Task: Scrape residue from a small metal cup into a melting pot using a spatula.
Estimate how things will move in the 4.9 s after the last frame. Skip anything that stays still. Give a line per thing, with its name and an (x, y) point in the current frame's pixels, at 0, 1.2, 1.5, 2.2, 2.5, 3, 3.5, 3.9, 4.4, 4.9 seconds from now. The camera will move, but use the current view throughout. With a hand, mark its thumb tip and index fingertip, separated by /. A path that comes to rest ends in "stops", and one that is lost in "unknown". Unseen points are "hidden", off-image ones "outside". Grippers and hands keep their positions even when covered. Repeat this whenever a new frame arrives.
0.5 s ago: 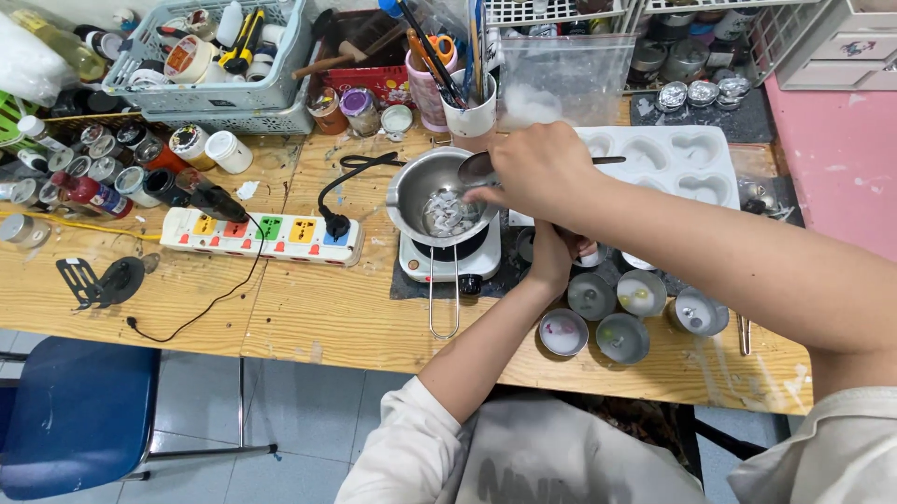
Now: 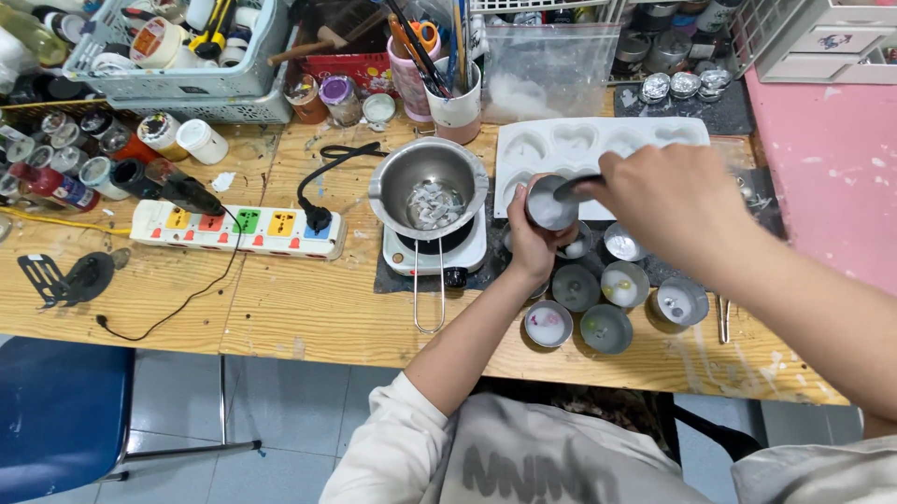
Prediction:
small metal cup: (551, 204) (550, 221) (553, 221) (563, 215) (561, 218) (564, 220) (555, 204) (556, 202) (557, 198) (548, 213)
dark spoon-shaped spatula: (589, 186) (559, 213) (560, 217) (575, 218) (576, 216) (575, 221) (577, 192) (458, 153) (584, 189) (558, 211)
left hand: (518, 184)/(559, 187) (524, 199)/(555, 208) (540, 194)/(571, 215) (543, 196)/(571, 200) (540, 199)/(571, 206) (542, 197)/(571, 216) (522, 188)/(557, 194) (524, 185)/(562, 210) (521, 187)/(553, 178) (528, 189)/(561, 205)
right hand: (580, 195)/(629, 186) (589, 224)/(588, 221) (585, 234)/(594, 229) (598, 230)/(602, 231) (578, 233)/(599, 232) (576, 236)/(601, 235) (566, 200)/(590, 224) (444, 187)/(483, 149) (585, 199)/(623, 197) (592, 213)/(594, 209)

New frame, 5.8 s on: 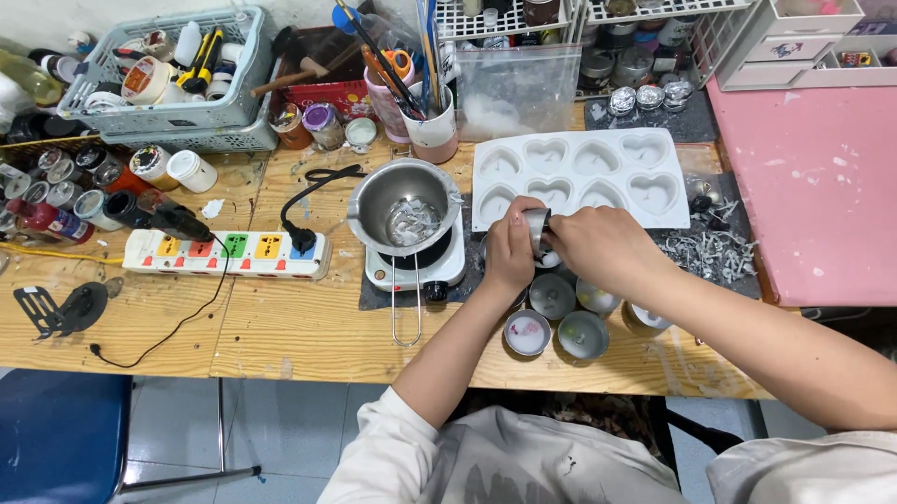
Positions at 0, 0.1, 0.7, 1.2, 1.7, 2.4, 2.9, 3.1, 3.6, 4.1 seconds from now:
small metal cup: (535, 228) (530, 226) (531, 222) (526, 218) (520, 214) (514, 222) (518, 231) (514, 233) (521, 234) (536, 234)
dark spoon-shaped spatula: (547, 228) (543, 225) (546, 212) (416, 191) (485, 184) (523, 208) (523, 222) (521, 226) (528, 230) (544, 229)
left hand: (519, 212)/(541, 212) (505, 208)/(539, 210) (502, 203)/(534, 222) (519, 215)/(536, 228) (489, 206)/(521, 189) (485, 217)/(507, 200) (497, 213)/(523, 223) (487, 215)/(514, 217) (497, 211)/(526, 220) (517, 211)/(540, 228)
right hand: (556, 243)/(568, 242) (540, 239)/(559, 240) (539, 226)/(566, 222) (408, 220)/(450, 192) (510, 194)/(502, 177) (555, 218)/(556, 211) (554, 228)/(554, 224) (553, 232)/(553, 229) (551, 232)/(554, 231) (546, 242)/(572, 236)

